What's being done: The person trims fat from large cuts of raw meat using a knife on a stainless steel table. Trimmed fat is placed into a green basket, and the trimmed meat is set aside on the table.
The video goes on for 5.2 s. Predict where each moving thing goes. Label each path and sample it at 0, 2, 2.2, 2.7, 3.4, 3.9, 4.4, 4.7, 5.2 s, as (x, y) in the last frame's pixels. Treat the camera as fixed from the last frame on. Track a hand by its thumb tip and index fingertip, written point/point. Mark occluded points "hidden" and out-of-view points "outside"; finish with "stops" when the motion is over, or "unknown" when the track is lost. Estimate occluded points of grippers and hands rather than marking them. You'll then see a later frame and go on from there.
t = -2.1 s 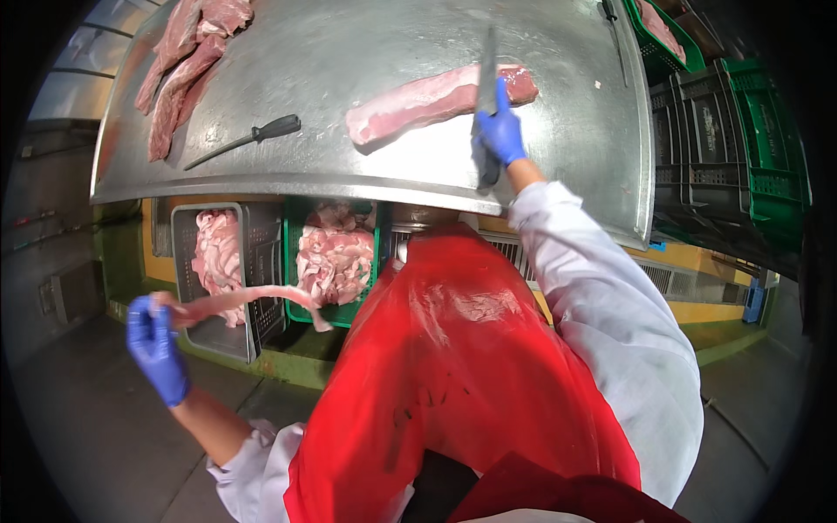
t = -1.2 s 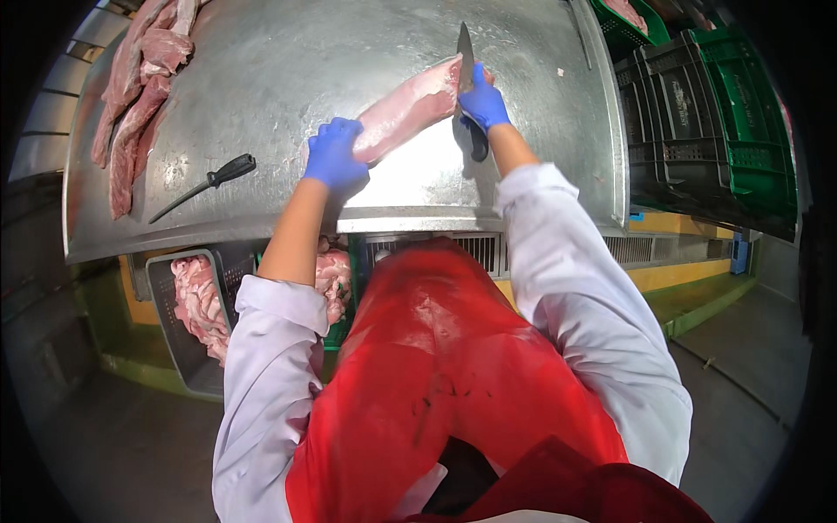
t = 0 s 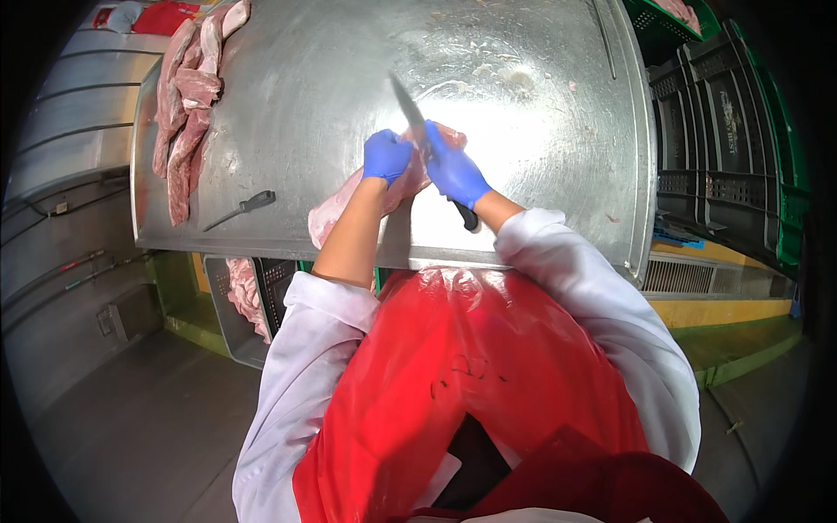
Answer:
large black-handled knife: (429, 146) (387, 233) (364, 223) (351, 250) (329, 273) (408, 154) (426, 185) (449, 120) (446, 123)
long pink pork loin: (390, 183) (390, 160) (384, 163) (351, 196) (341, 206) (356, 190) (348, 197) (391, 179) (409, 162)
long strip of trimmed fat: hidden (335, 144) (316, 167) (235, 257) (167, 319) (232, 361) hidden hidden hidden
left hand: (406, 143)/(398, 149) (320, 103)/(329, 108) (308, 120)/(314, 130) (193, 217)/(200, 223) (119, 348)/(116, 338) (195, 375)/(200, 375) (299, 242)/(282, 229) (364, 212)/(354, 201) (411, 114)/(402, 116)
right hand: (440, 164)/(433, 125) (392, 247)/(381, 202) (361, 230)/(362, 188) (350, 255)/(344, 216) (336, 285)/(319, 247) (399, 167)/(408, 126) (421, 201)/(434, 155) (452, 138)/(455, 95) (453, 145)/(457, 101)

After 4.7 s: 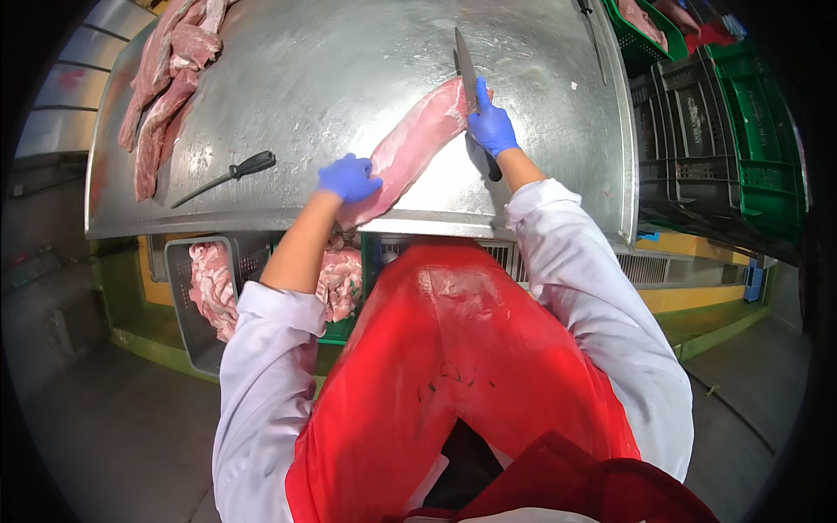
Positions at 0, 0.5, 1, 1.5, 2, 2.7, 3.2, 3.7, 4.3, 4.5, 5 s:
large black-handled knife: (472, 99) (470, 101) (459, 141) (448, 153) (427, 124) (438, 199) (467, 224) (425, 192) (424, 168) (390, 177) (460, 183)
long pink pork loin: (412, 146) (428, 133) (420, 139) (413, 142) (410, 149) stops
thin strip of pink trimming: hidden hidden hidden (418, 81) (414, 62) (385, 96) (332, 108) (335, 102) (257, 144) (258, 149) (251, 303)
left hand: (379, 178)/(365, 169) (429, 92)/(417, 94) (424, 85)/(414, 93) (424, 71)/(415, 79) (412, 45)/(412, 53) (379, 77)/(377, 86) (290, 80)/(294, 84) (302, 79)/(304, 82) (196, 126)/(199, 129) (200, 136)/(203, 134) (240, 302)/(238, 295)
right hand: (472, 116)/(480, 78) (474, 121)/(481, 83) (460, 137)/(457, 102) (448, 154)/(439, 117) (425, 128)/(427, 93) (442, 208)/(441, 165) (480, 235)/(467, 191) (445, 213)/(430, 172) (432, 188)/(421, 144) (402, 190)/(392, 152) (467, 207)/(460, 160)

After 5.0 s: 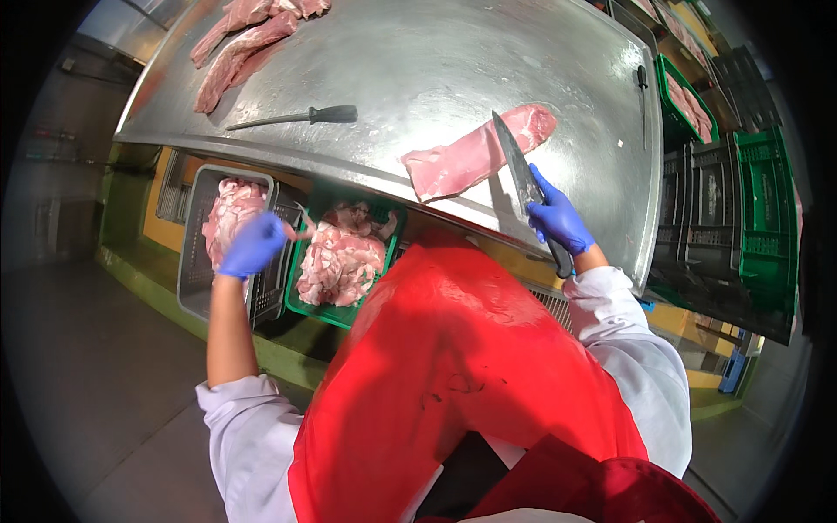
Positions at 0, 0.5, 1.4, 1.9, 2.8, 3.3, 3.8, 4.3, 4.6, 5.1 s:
large black-handled knife: (526, 187) (464, 152) (490, 135) (505, 201) (640, 237) (642, 250) (620, 235) (565, 182) (559, 168) (546, 161)
long pink pork loin: (479, 153) (486, 151) (478, 153) (498, 139) (529, 138) (612, 140) hidden hidden hidden hidden
short cut piece of pork loin: hidden hidden hidden (457, 130) (712, 77) hidden hidden hidden hidden hidden
pork loin with fat cap and dark end: (238, 56) (238, 56) (238, 56) (238, 56) (238, 56) (238, 56) (238, 56) (238, 56) (248, 49) (255, 43)
left hand: (285, 226)/(284, 220) (425, 158)/(419, 139) (393, 197)/(392, 167) (444, 136)/(428, 112) (586, 105)/(575, 72) (613, 131)/(597, 121) (594, 110)/(580, 78) (283, 80)/(263, 75) (243, 73)/(230, 67) (244, 66)/(227, 59)
right hand: (528, 208)/(529, 170) (462, 163)/(473, 134) (493, 152)/(491, 121) (519, 237)/(514, 195) (639, 264)/(648, 240) (635, 266)/(646, 248) (615, 250)/(629, 233) (565, 211)/(577, 183) (557, 193)/(573, 166) (548, 186)/(561, 165)

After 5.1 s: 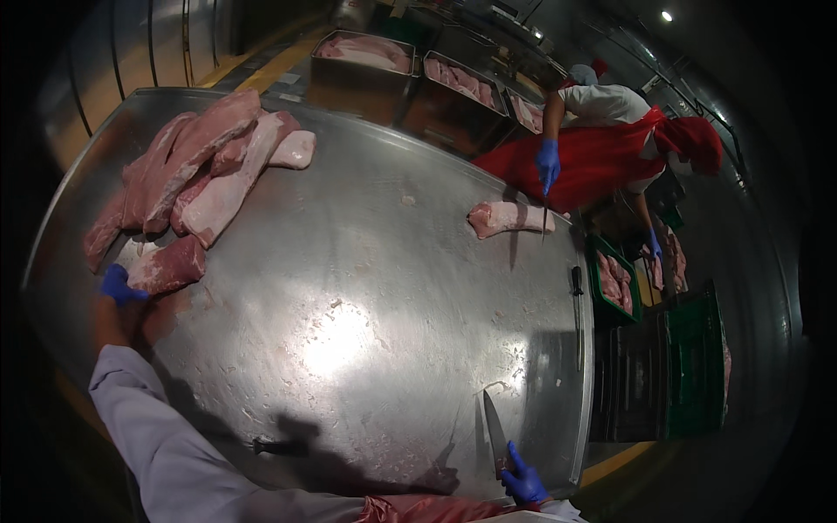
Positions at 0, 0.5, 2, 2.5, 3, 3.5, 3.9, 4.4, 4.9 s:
large black-handled knife: (500, 445) (504, 452) (534, 447) (529, 468) (556, 425) (528, 425) (515, 434) (491, 459) (479, 458)
pork loin with fat cap and dark end: (154, 271) (192, 312) (549, 445) (548, 432) (548, 434) (544, 438) (543, 439) (541, 443) (564, 448)
long strip of trimmed fat: hidden hidden hidden hidden hidden hidden hidden (526, 397) (550, 409)
left hand: (145, 298)/(124, 271) (196, 338)/(171, 296) (486, 460)/(479, 431) (491, 452)/(477, 425) (527, 409)/(509, 404) (524, 408)/(511, 407) (532, 392)/(523, 397) (541, 379)/(537, 381) (573, 377)/(574, 385)
right hand: (504, 473)/(513, 444) (506, 478)/(516, 450) (531, 462)/(542, 437) (532, 472)/(537, 446) (548, 438)/(564, 414) (525, 440)/(530, 412) (515, 438)/(508, 423) (496, 455)/(498, 422) (481, 452)/(495, 422)

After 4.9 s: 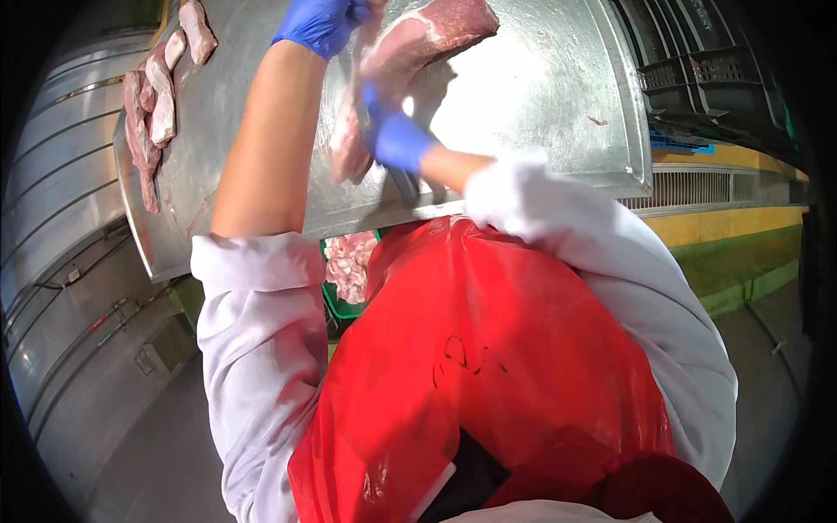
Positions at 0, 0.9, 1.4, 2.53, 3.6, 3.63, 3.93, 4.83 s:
large black-handled knife: (379, 131) (310, 193) (456, 44) (467, 38) (506, 47) (506, 49) (459, 51) (447, 109)
pork loin with fat cap and dark end: (395, 68) (306, 174) (392, 73) (430, 90) (436, 83) (434, 85) (424, 87) (412, 95)
long strip of trimmed fat: (370, 26) (196, 260) hidden hidden hidden hidden hidden hidden
left hand: outside (66, 328)/(68, 319) (297, 297)/(276, 283) (408, 135)/(394, 119) (443, 41)/(428, 43) (440, 39)/(427, 44) (433, 34)/(425, 43) (433, 6)/(426, 15)
right hand: (377, 122)/(377, 79) (310, 203)/(302, 171) (451, 59)/(461, 15) (468, 43)/(462, 13) (507, 63)/(510, 23) (504, 62)/(509, 22) (463, 64)/(463, 26) (441, 102)/(438, 62)

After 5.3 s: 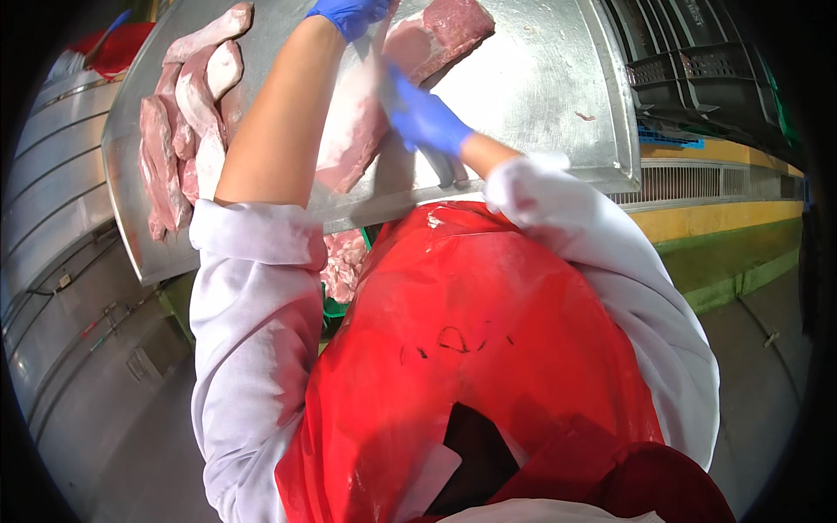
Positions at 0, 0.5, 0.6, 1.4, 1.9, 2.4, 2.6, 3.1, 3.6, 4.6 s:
large black-handled knife: (408, 118) (394, 159) (376, 137) (306, 216) (471, 1) (469, 7) (461, 14) (581, 95) (454, 51) (483, 127)
pork loin with fat cap and dark end: (386, 89) (377, 95) (363, 99) (354, 111) (398, 82) (407, 97) (405, 101) (427, 101) (411, 116) (401, 118)
long strip of trimmed fat: (382, 29) (336, 92) (320, 105) (190, 327) hidden hidden hidden hidden hidden hidden
left hand: outside outside outside (142, 382)/(137, 370) (293, 207)/(262, 193) (390, 131)/(383, 106) (392, 129)/(387, 109) (449, 57)/(425, 48) (438, 49)/(430, 54) outside
right hand: (402, 124)/(397, 77) (388, 158)/(381, 111) (375, 152)/(370, 104) (324, 223)/(305, 184) (459, 3)/outside (468, 14)/outside (465, 23)/outside (579, 126)/(583, 66) (452, 66)/(469, 28) (479, 141)/(482, 92)

